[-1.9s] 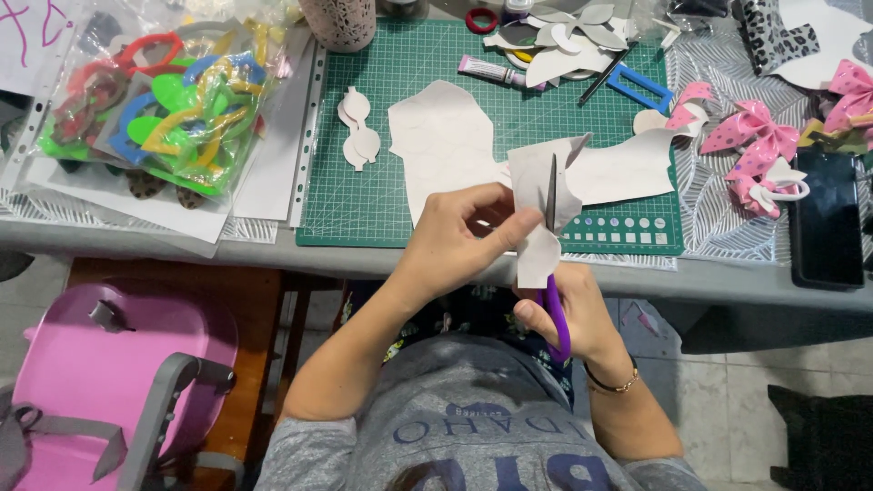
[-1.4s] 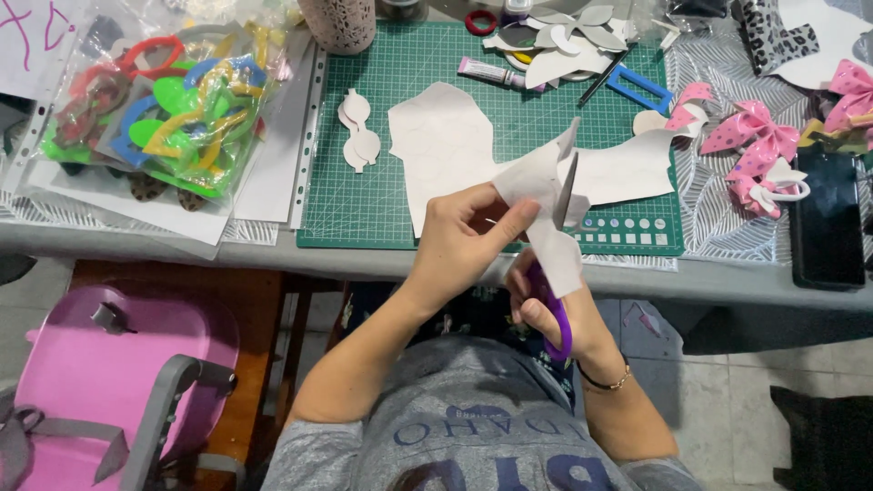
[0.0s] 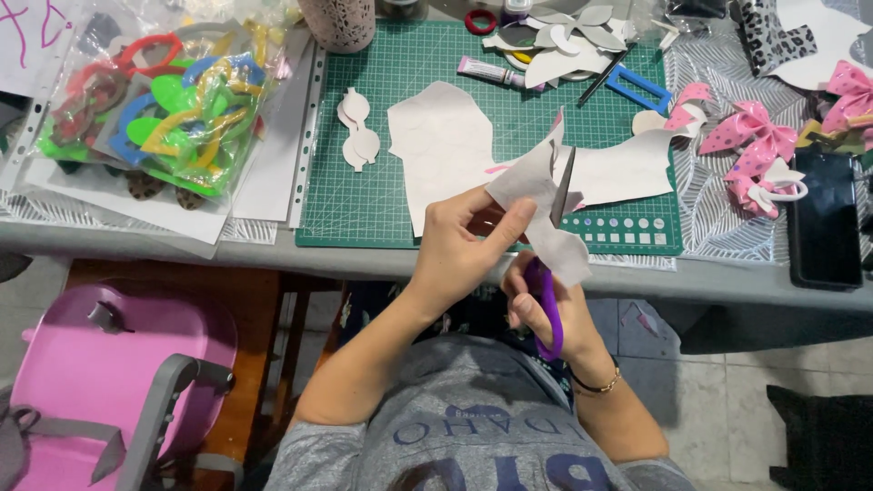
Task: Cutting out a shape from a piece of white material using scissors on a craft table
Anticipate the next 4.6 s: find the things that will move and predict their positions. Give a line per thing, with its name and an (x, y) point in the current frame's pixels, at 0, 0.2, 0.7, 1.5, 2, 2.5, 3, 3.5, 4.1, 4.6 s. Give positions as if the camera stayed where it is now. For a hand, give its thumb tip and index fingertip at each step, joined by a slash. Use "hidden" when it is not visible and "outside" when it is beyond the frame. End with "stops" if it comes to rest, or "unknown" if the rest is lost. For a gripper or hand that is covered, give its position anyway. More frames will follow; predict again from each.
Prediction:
small white material piece: (539, 203) (542, 208) (540, 212) (534, 228) (532, 230) (529, 227) (525, 232) stops
left hand: (536, 204)/(525, 222) (538, 201)/(525, 226) (543, 198)/(519, 231) (537, 211)/(509, 240) (539, 209)/(511, 241) (534, 206)/(522, 234) (527, 214)/(517, 235) (533, 215)/(529, 232) (527, 222)/(520, 236) (526, 222)/(519, 238)
right hand: (512, 298)/(511, 296) (522, 300)/(516, 287) (524, 302)/(526, 304) (527, 306)/(532, 330) (531, 309)/(527, 322) (526, 312)/(535, 310) (531, 312)/(539, 306) (530, 324)/(530, 301) (536, 318)/(554, 308) (538, 320)/(565, 311)

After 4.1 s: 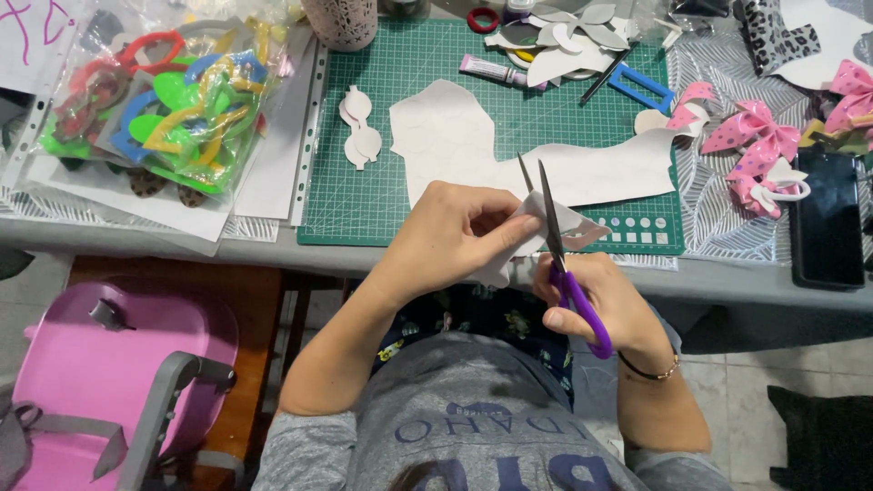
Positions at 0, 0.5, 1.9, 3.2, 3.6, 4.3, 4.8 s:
purple-handled scissors: (558, 258) (563, 258) (553, 242) (556, 247) (558, 224) (557, 244) (557, 247)
small white material piece: (529, 235) (530, 235) (535, 247) (518, 226) (498, 190) (522, 159) (528, 163)
left hand: (528, 220)/(521, 235) (527, 220)/(520, 237) (539, 216)/(537, 229) (524, 201)/(529, 216) (566, 224)/(555, 207) (532, 194)/(521, 199) (530, 209)/(527, 210)
right hand: (536, 317)/(555, 307) (538, 318)/(565, 310) (509, 295)/(518, 317) (530, 304)/(550, 303) (516, 278)/(530, 282) (538, 303)/(547, 292) (536, 314)/(542, 291)

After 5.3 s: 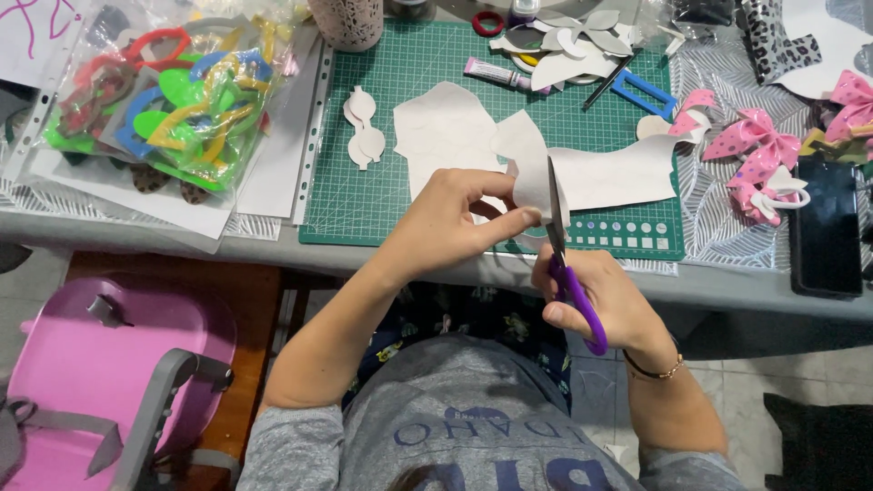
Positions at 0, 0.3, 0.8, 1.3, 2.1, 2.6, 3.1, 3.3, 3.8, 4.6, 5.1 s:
small white material piece: (529, 165) (528, 164) (528, 161) (513, 184) (512, 177) (515, 178) (516, 179) (520, 179) (530, 167) (540, 169) (548, 168)
left hand: (533, 215)/(532, 212) (531, 218)/(532, 212) (527, 205)/(520, 215) (546, 218)/(508, 243) (536, 208)/(514, 224) (531, 210)/(505, 225) (528, 217)/(498, 229) (532, 218)/(501, 226) (528, 197)/(505, 130) (535, 207)/(520, 123) (538, 207)/(541, 218)
right hand: (536, 311)/(546, 296) (534, 312)/(550, 300) (535, 308)/(553, 300) (523, 312)/(512, 303) (523, 313)/(518, 303) (527, 312)/(526, 303) (543, 315)/(532, 300) (541, 319)/(540, 307) (530, 309)/(530, 307) (536, 307)/(543, 305) (530, 313)/(534, 305)

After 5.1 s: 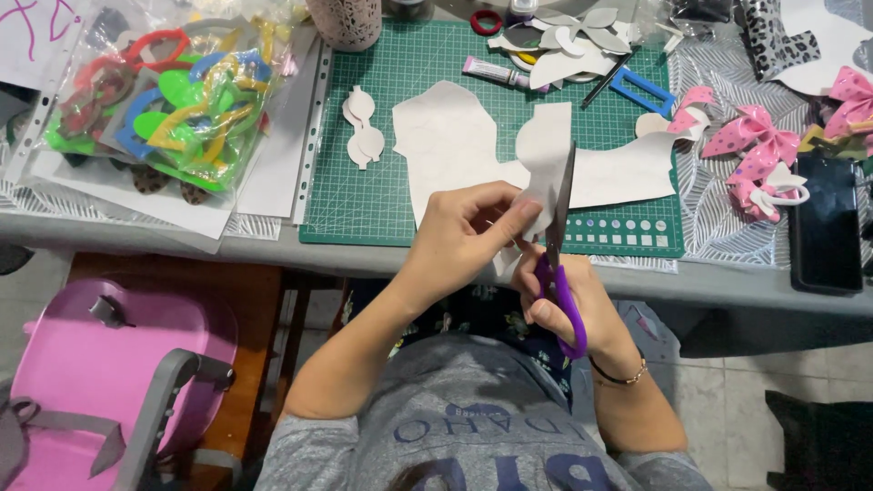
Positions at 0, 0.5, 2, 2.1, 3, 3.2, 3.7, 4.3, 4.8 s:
purple-handled scissors: (554, 251) (554, 250) (562, 259) (562, 259) (546, 258) (541, 268) (544, 261) stops
small white material piece: (546, 166) (545, 177) (539, 219) (539, 219) (526, 234) (522, 230) (543, 209) stops
left hand: (536, 206)/(539, 216) (534, 209)/(533, 223) (535, 221)/(536, 226) (534, 223)/(535, 228) (533, 211)/(538, 217) (525, 204)/(529, 208) (534, 215)/(529, 215) stops
right hand: (529, 311)/(534, 303) (528, 314)/(537, 303) (544, 321)/(572, 312) (543, 322)/(572, 313) (519, 319)/(531, 318) (521, 331)/(530, 327) (515, 319)/(527, 312) (500, 313)/(515, 308) (509, 298)/(529, 308)

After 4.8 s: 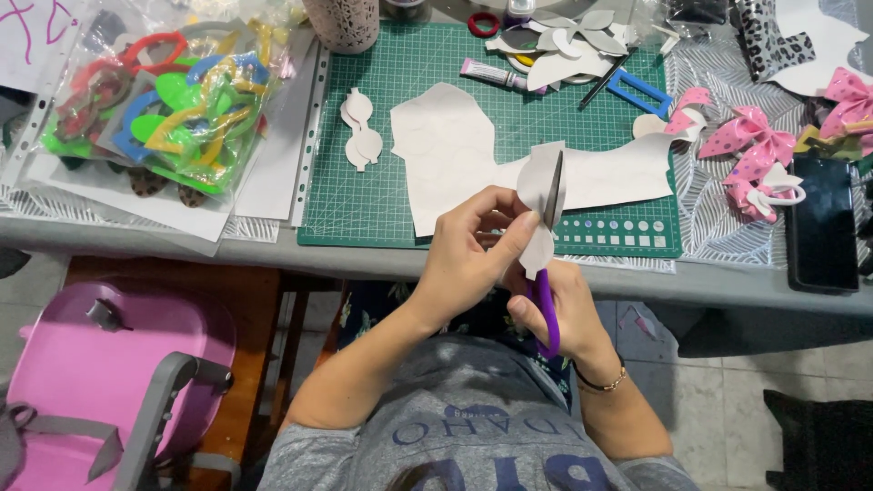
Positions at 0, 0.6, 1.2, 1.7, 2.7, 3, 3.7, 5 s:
small white material piece: (539, 206) (533, 209) (535, 216) (538, 217) (532, 222) (537, 226) (532, 233) (523, 237)
right hand: (508, 297)/(528, 307) (501, 297)/(522, 315) (509, 312)/(516, 297) (530, 314)/(501, 288) (509, 302)/(507, 296) (523, 307)/(513, 289) (518, 308)/(520, 306) (519, 311)/(532, 313)

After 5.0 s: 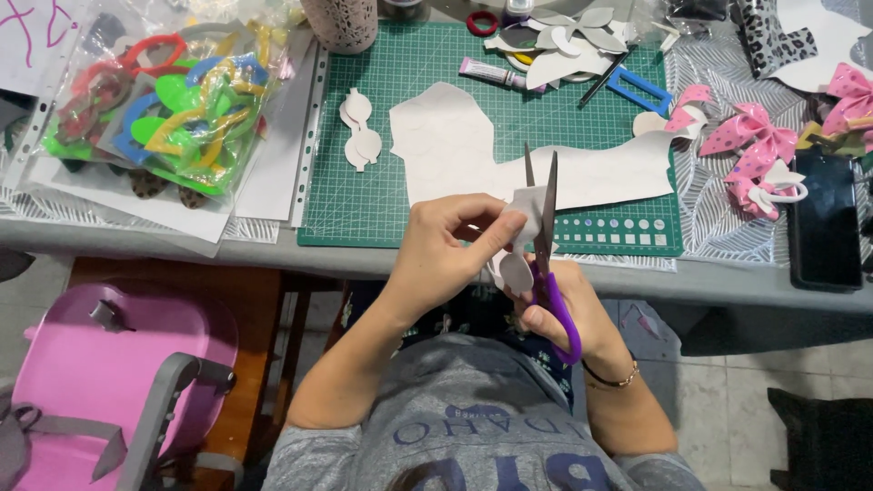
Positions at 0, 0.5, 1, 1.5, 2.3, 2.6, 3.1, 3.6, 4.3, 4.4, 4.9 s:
purple-handled scissors: (543, 255) (543, 257) (544, 258) (548, 259) (556, 260) (548, 255) (544, 251) (544, 245) (552, 240) (553, 240) (551, 223)
small white material piece: (522, 237) (523, 235) (521, 242) (521, 244) (523, 249) (531, 253) (532, 250) (527, 244) (496, 230) (497, 231) (488, 217)
left hand: (522, 216)/(524, 226) (523, 221)/(528, 227) (523, 223)/(526, 231) (526, 227)/(531, 233) (527, 228)/(532, 226) (531, 226)/(539, 231) (531, 222)/(539, 231) (533, 214)/(536, 218) (513, 206)/(524, 196) (510, 207)/(523, 198) (510, 192)/(515, 185)
right hand: (518, 312)/(532, 313) (523, 332)/(520, 306) (523, 325)/(534, 313) (534, 332)/(531, 307) (537, 325)/(554, 310) (523, 322)/(531, 322) (507, 303)/(516, 327) (504, 293)/(519, 321) (535, 297)/(557, 283) (535, 294)/(557, 283) (529, 266)/(556, 269)

